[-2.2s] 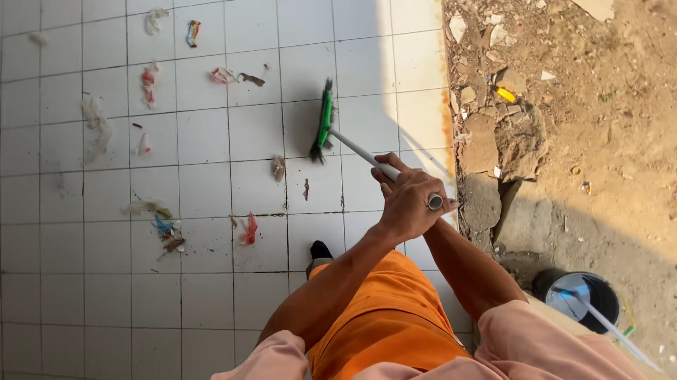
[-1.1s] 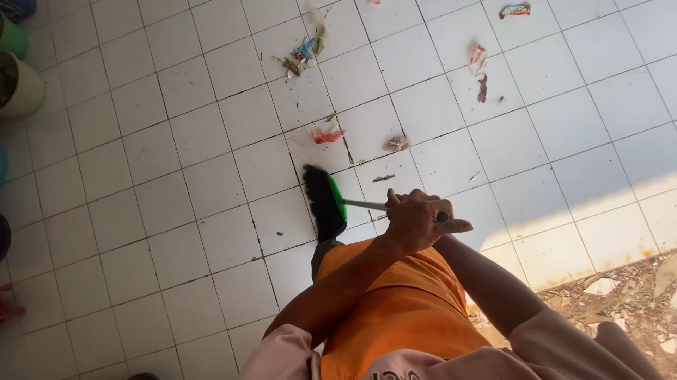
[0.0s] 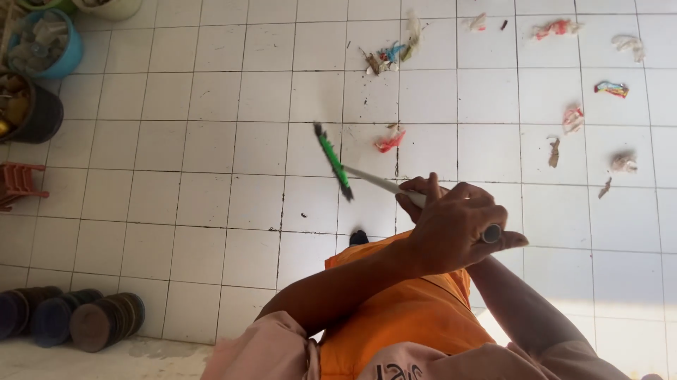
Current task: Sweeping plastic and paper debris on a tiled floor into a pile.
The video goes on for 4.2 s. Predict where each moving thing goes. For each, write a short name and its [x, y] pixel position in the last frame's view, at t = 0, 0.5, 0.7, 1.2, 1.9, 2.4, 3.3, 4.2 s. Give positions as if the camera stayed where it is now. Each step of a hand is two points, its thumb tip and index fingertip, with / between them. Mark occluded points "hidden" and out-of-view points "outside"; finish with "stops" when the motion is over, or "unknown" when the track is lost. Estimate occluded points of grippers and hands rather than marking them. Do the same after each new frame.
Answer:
green broom with black bristles and white handle: [355, 173] [326, 151] [378, 116] [555, 38] outside [336, 24] outside outside
red plastic wrapper: [390, 140] [390, 140] [367, 170] [547, 77] [652, 20] stops
blue wrapper tangled with leaf scraps: [391, 54] [391, 54] [391, 54] [391, 54] [391, 54] [391, 54] outside outside
left hand: [519, 253]/[497, 236] [434, 152]/[416, 161] [479, 126]/[459, 136] [535, 76]/[523, 84] outside outside outside outside
right hand: [403, 195]/[410, 179] [364, 165]/[357, 167] [407, 146]/[407, 144] [513, 85]/[518, 78] outside [367, 46]/[374, 44] outside outside

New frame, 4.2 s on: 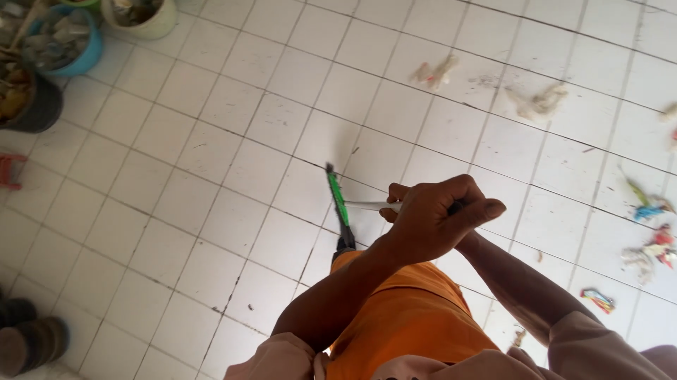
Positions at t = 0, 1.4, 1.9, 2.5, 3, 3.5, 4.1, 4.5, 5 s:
green broom with black bristles and white handle: [355, 205] [642, 71] [537, 19] outside outside outside outside outside outside
large crumpled translucent plastic bag: [537, 101] [673, 10] outside stops
small clear plastic piece: [425, 74] [425, 74] [425, 74] [425, 74] [425, 74] outside hidden hidden hidden
left hand: [494, 207]/[476, 213] [676, 103]/[652, 106] outside outside outside outside outside outside outside
right hand: [383, 209]/[402, 211] [590, 119]/[601, 121] [597, 23]/[605, 29] outside outside outside outside outside outside

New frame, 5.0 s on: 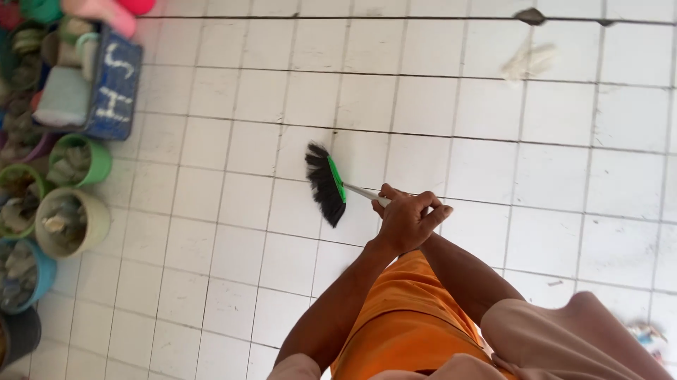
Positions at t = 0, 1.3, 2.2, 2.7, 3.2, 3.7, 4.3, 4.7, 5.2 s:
green broom with black bristles and white handle: [351, 188] [409, 64] outside outside outside outside outside outside outside
clear plastic bag: [528, 61] [528, 61] [528, 61] outside outside outside stops
left hand: [449, 208]/[437, 210] [574, 49]/[561, 57] outside outside outside outside outside outside outside
right hand: [373, 203]/[384, 204] [458, 98]/[455, 97] outside outside outside outside outside outside outside

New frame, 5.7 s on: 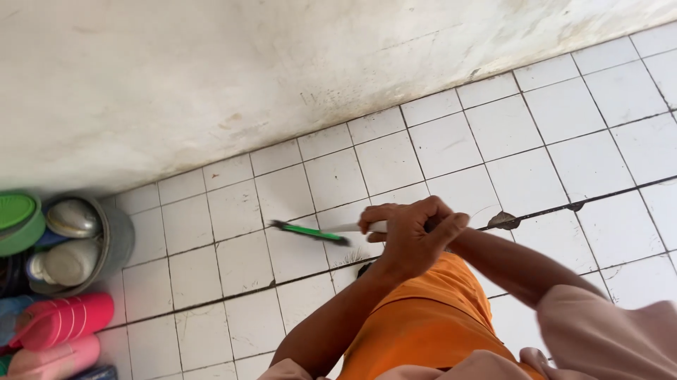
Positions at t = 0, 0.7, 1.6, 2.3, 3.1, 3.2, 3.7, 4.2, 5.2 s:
green broom with black bristles and white handle: [332, 230] [520, 90] outside [556, 26] outside outside outside outside outside
left hand: [463, 220]/[453, 227] [640, 117]/[613, 127] outside [552, 37]/[534, 51] outside outside outside outside outside
right hand: [372, 242]/[363, 224] [528, 125]/[530, 123] [613, 47]/[599, 55] [507, 83]/[507, 76] [664, 12]/[662, 20] [656, 21]/[659, 24] outside [657, 51]/[664, 57] outside

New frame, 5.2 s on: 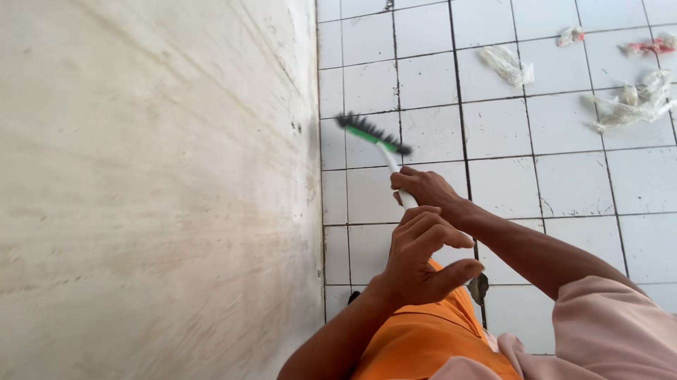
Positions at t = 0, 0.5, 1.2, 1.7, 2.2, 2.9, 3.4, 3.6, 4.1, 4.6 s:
green broom with black bristles and white handle: [385, 153] [396, 167] [399, 28] [396, 124] [451, 37] [461, 58] [591, 208] [562, 321] [525, 298] [581, 100]
clear plastic bag: [507, 65] [507, 65] [507, 65] [507, 65] outside [564, 24] stops
left hand: [478, 260]/[464, 241] [497, 155]/[485, 158] [463, 112]/[454, 125] [482, 104]/[473, 109] [412, 140]/[403, 141] [462, 122]/[456, 120] [525, 185]/[520, 197] [547, 200]/[544, 220] [565, 211]/[538, 231] [609, 10]/[572, 39]
right hand: [400, 196]/[400, 189] [406, 177]/[409, 175] [400, 111]/[397, 107] [423, 141]/[430, 141] [424, 119]/[424, 113] [439, 120]/[441, 107] [507, 202]/[520, 204] [509, 263]/[514, 261] [495, 243]/[498, 251] [531, 92]/[534, 93]

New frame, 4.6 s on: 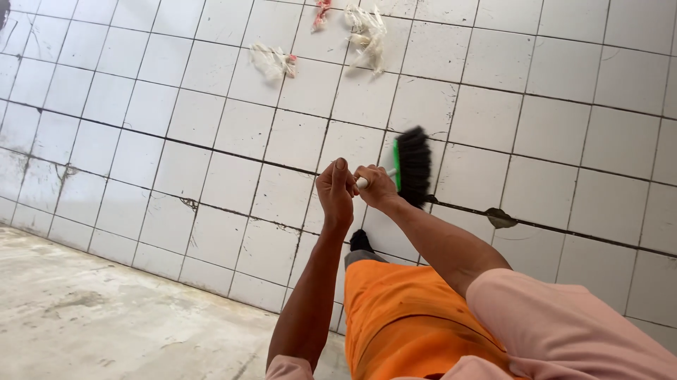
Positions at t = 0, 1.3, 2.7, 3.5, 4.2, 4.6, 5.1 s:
green broom with black bristles and white handle: [394, 171] [514, 96] outside outside outside outside outside
large crumpled translucent plastic bag: [366, 38] [366, 38] [366, 38] outside outside stops
left hand: [337, 158]/[346, 185] [520, 87]/[504, 114] outside outside outside outside outside
right hand: [355, 183]/[357, 179] [461, 142]/[465, 134] [514, 31]/[502, 44] outside outside outside [446, 18]/[456, 9]

